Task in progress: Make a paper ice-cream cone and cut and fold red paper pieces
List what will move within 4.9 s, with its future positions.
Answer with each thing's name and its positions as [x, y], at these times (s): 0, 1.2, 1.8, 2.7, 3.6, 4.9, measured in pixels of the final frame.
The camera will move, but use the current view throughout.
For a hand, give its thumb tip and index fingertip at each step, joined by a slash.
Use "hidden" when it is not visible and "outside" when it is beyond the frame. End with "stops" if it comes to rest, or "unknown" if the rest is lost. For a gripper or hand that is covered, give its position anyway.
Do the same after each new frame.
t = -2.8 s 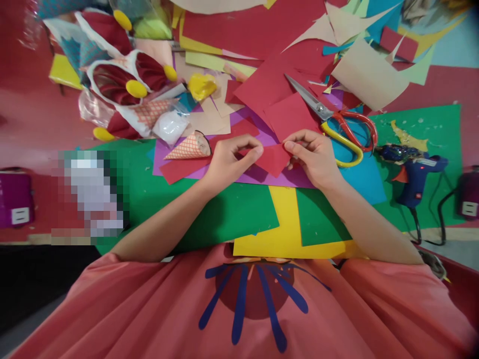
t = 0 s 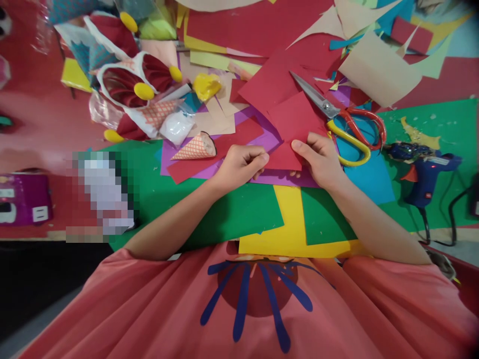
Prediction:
small red paper square: [284, 158] [286, 156] [275, 152] [273, 147] [281, 146] [282, 139]
left hand: [271, 155]/[257, 171] [277, 151]/[263, 162] [264, 148]/[269, 142] [271, 144]/[267, 142] [274, 146]/[249, 163] [267, 152]/[273, 142]
right hand: [291, 140]/[299, 153] [288, 148]/[294, 158] [280, 151]/[295, 161] [283, 152]/[285, 147] [290, 142]/[294, 119] [288, 153]/[286, 142]

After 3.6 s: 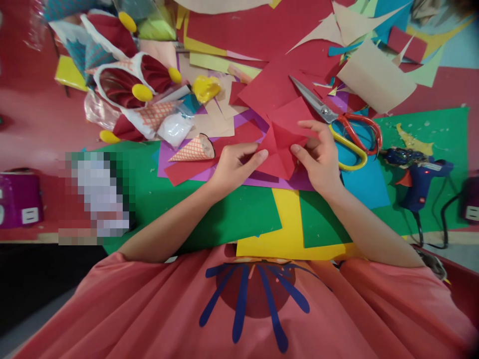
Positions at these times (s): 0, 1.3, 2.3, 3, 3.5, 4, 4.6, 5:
left hand: [273, 150]/[248, 166] [266, 155]/[273, 145] [269, 156]/[266, 133] [264, 149]/[267, 141] [267, 148]/[269, 143] [266, 146]/[268, 141] [266, 147]/[268, 135] [263, 148]/[270, 145]
right hand: [290, 146]/[294, 124] [287, 157]/[285, 146] [285, 155]/[301, 148] [282, 155]/[299, 145] [282, 155]/[296, 139] [285, 151]/[296, 139] [286, 149]/[296, 140] [285, 152]/[283, 149]

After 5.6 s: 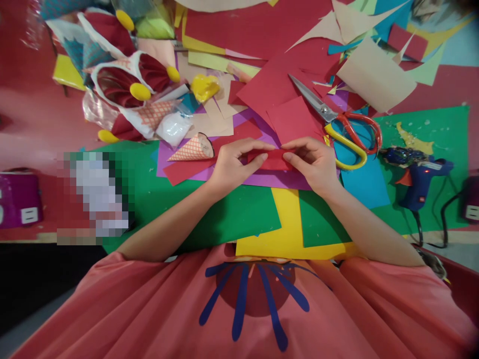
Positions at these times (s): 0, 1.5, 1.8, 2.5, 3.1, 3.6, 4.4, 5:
small red paper square: [275, 160] [274, 160] [274, 171] [277, 161] [276, 157] [274, 157] [271, 162] [269, 165]
left hand: [266, 155]/[274, 150] [266, 155]/[274, 150] [267, 167]/[279, 158] [281, 169]/[275, 160] [277, 153]/[262, 163] [276, 152]/[259, 163] [269, 148]/[256, 158] [267, 147]/[254, 152]
right hand: [282, 155]/[282, 150] [281, 155]/[285, 147] [277, 166]/[279, 168] [284, 157]/[288, 164] [279, 158]/[288, 163] [278, 161]/[287, 164] [273, 169]/[284, 171] [272, 169]/[282, 173]

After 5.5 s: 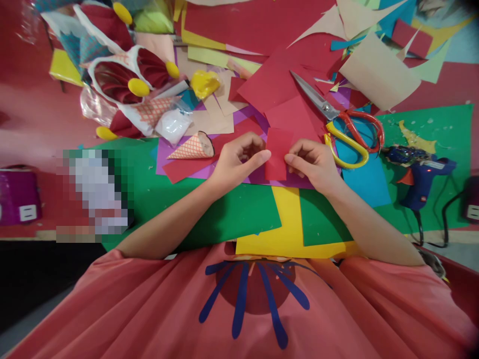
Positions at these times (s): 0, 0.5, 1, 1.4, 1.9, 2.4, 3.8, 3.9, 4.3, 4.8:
small red paper square: [278, 154] [279, 150] [281, 147] [283, 144] [285, 142] [287, 140] [291, 152] [290, 155] [282, 150] [275, 136]
left hand: [276, 153]/[260, 156] [277, 149]/[259, 161] [274, 153]/[261, 161] [270, 156]/[262, 162] [270, 158]/[262, 163] [270, 157]/[261, 164] [275, 161]/[273, 154] [279, 167]/[278, 154] [274, 151]/[264, 156] [263, 136]/[246, 150]
right hand: [280, 157]/[289, 163] [282, 152]/[292, 158] [286, 148]/[295, 155] [287, 146]/[296, 153] [292, 142]/[299, 150] [294, 139]/[300, 148] [277, 159]/[283, 163] [275, 161]/[281, 166] [278, 159]/[283, 165] [295, 140]/[300, 152]

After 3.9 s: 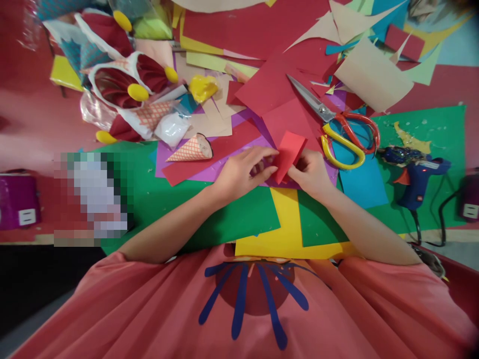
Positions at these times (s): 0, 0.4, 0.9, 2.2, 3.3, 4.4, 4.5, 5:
small red paper square: [287, 157] [279, 152] [272, 139] [277, 140] [271, 158] [271, 161] [271, 160] [272, 167]
left hand: [277, 168]/[276, 156] [271, 153]/[262, 158] [261, 138]/[244, 152] [265, 151]/[250, 151] [268, 154]/[266, 148] [267, 156]/[269, 151] [269, 156]/[269, 152] [271, 162]/[272, 150]
right hand: [273, 163]/[279, 167] [276, 161]/[281, 166] [292, 142]/[298, 154] [291, 148]/[294, 151] [278, 160]/[277, 145] [278, 159]/[277, 148] [278, 159]/[277, 148] [275, 162]/[275, 158]

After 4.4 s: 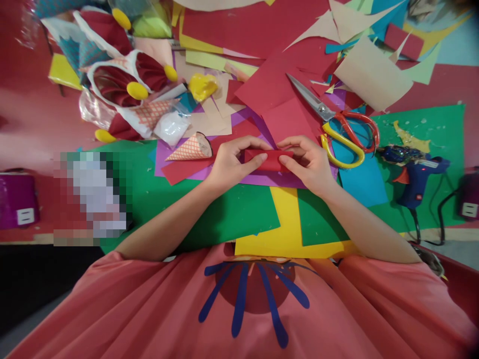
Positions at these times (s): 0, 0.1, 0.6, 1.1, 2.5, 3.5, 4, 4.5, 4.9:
left hand: [267, 155]/[269, 150] [268, 155]/[269, 151] [270, 161]/[272, 149] [275, 163]/[269, 147] [272, 153]/[257, 163] [272, 151]/[257, 159] [271, 149]/[253, 158] [268, 145]/[255, 152] [266, 140]/[255, 153]
right hand: [277, 158]/[277, 147] [277, 158]/[277, 147] [275, 161]/[275, 157] [277, 159]/[280, 165] [279, 155]/[286, 162] [277, 156]/[286, 163] [274, 160]/[283, 166] [273, 163]/[283, 168] [272, 166]/[284, 171]

